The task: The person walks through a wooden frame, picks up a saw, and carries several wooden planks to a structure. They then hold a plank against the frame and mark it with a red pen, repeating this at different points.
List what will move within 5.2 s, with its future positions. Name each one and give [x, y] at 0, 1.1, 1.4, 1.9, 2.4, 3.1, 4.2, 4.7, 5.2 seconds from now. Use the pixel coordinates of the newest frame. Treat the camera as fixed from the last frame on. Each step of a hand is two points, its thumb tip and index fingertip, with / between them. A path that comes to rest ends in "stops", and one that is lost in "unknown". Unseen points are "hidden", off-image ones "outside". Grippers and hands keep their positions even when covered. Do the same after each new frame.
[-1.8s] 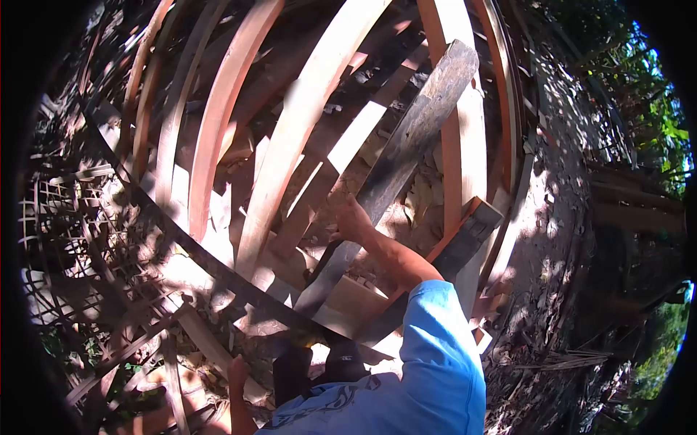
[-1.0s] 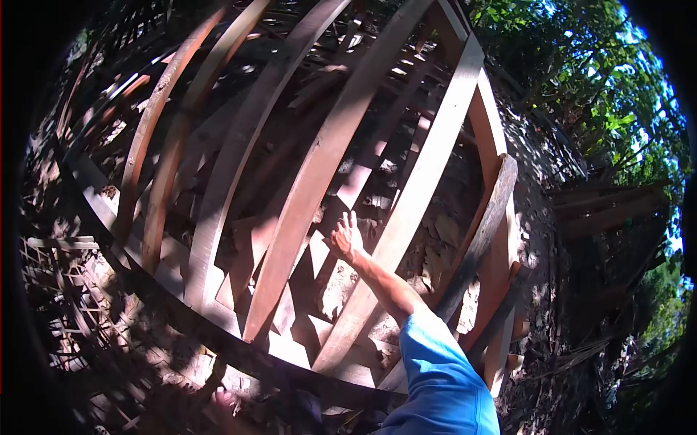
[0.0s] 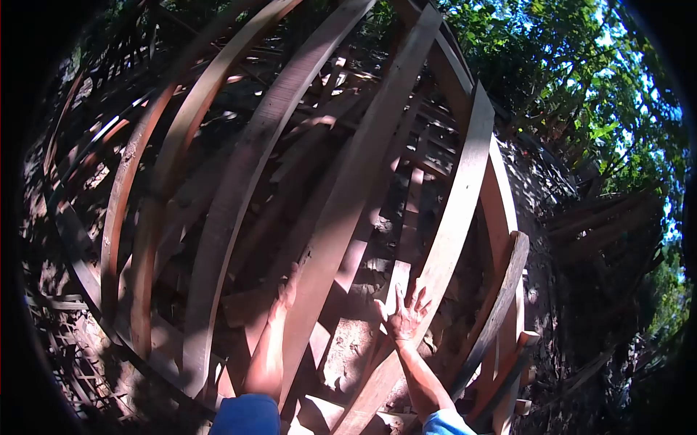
left hand: [296, 260]/[282, 250] [220, 296]/[195, 288] outside outside outside outside unknown
right hand: [379, 304]/[399, 287] [384, 303]/[400, 290] [381, 311]/[399, 296] outside outside [214, 431]/[224, 430] [54, 261]/[59, 266] [59, 242]/[62, 246] [48, 180]/[50, 183]

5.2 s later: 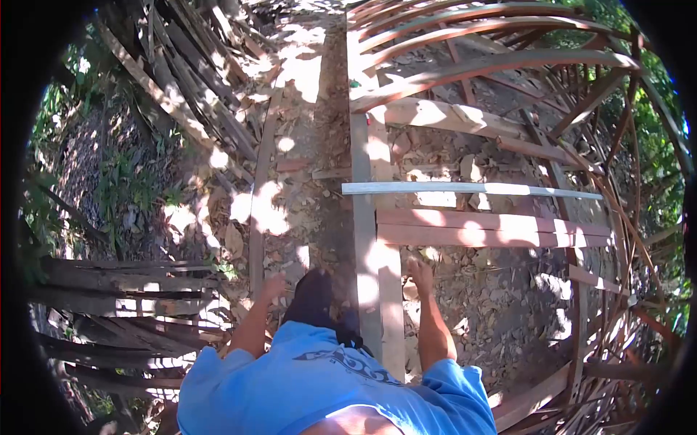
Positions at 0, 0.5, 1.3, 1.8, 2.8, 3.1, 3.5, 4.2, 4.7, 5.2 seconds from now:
small red glue bottle with white nozzle: [368, 117] [368, 117] [368, 136] [371, 221] hidden hidden outside outside outside outside
left hand: [285, 284]/[286, 276] [300, 200]/[301, 203] [308, 155]/[306, 158] [377, 140]/[375, 148] outside outside outside outside outside outside
right hand: [410, 260]/[410, 266] [367, 147]/[374, 149] [367, 136]/[371, 135] [367, 215]/[369, 220] [345, 434]/outside outside outside outside outside outside

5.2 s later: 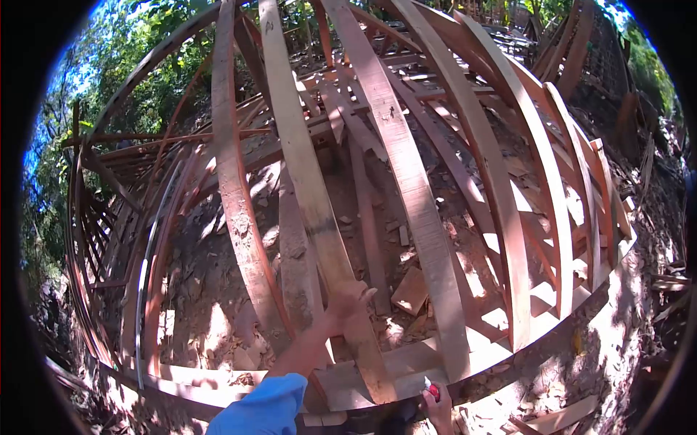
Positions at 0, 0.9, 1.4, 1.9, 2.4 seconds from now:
small red glue bottle with white nozzle: [432, 389] [400, 393] [408, 385] [407, 396] [408, 400]
right hand: [425, 392]/[429, 384] [398, 393]/[403, 389] [401, 383]/[401, 385] [403, 396]/[407, 393] [404, 401]/[406, 399]

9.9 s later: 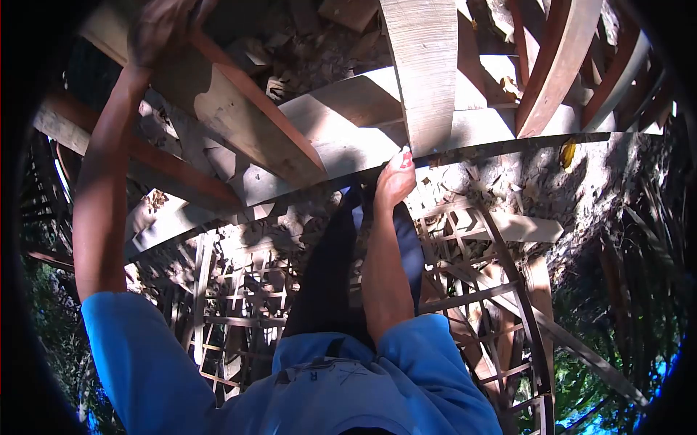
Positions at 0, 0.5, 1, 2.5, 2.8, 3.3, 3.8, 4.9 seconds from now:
small red glue bottle with white nozzle: [406, 160] [408, 165] [406, 151] [407, 166] [410, 154] [407, 154] [505, 165] [521, 155]
left hand: outside outside/[191, 0] outside/[193, 1] outside outside outside [182, 13]/outside [181, 18]/outside
right hand: [399, 154]/[400, 163] [401, 155]/[400, 163] [401, 151]/[393, 160] [400, 165]/[393, 167] [402, 149]/[396, 158] [404, 151]/[397, 162] [498, 158]/[498, 158] [521, 148]/[516, 151]

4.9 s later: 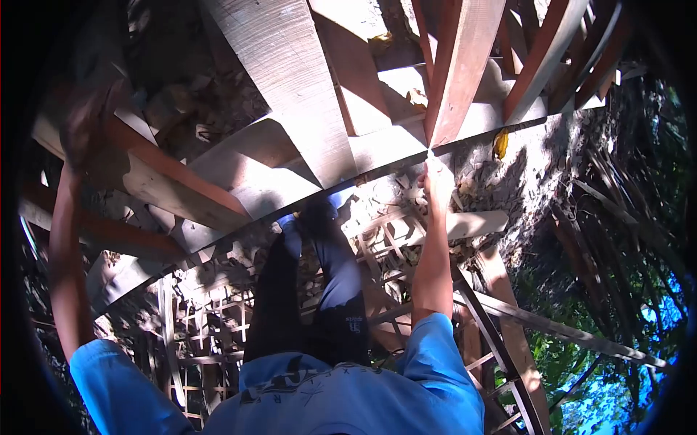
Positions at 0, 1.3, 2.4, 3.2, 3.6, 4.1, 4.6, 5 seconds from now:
small red glue bottle with white nozzle: [432, 166] [474, 183] [476, 158] [513, 123] [513, 121] [542, 130] [537, 119] [537, 112]
left hand: [99, 105]/[111, 82] [111, 91]/[111, 76] [398, 184]/[384, 191] [370, 171]/[358, 181] [384, 172]/[372, 182] [459, 172]/[448, 181] [488, 163]/[480, 173] [490, 164]/[482, 173]
right hand: [430, 160]/[427, 163] [472, 178]/[469, 180] [477, 156]/[476, 157] [513, 122]/[513, 128] [510, 121]/[514, 127] [544, 128]/[538, 131] [537, 119]/[535, 121] [537, 114]/[537, 114]

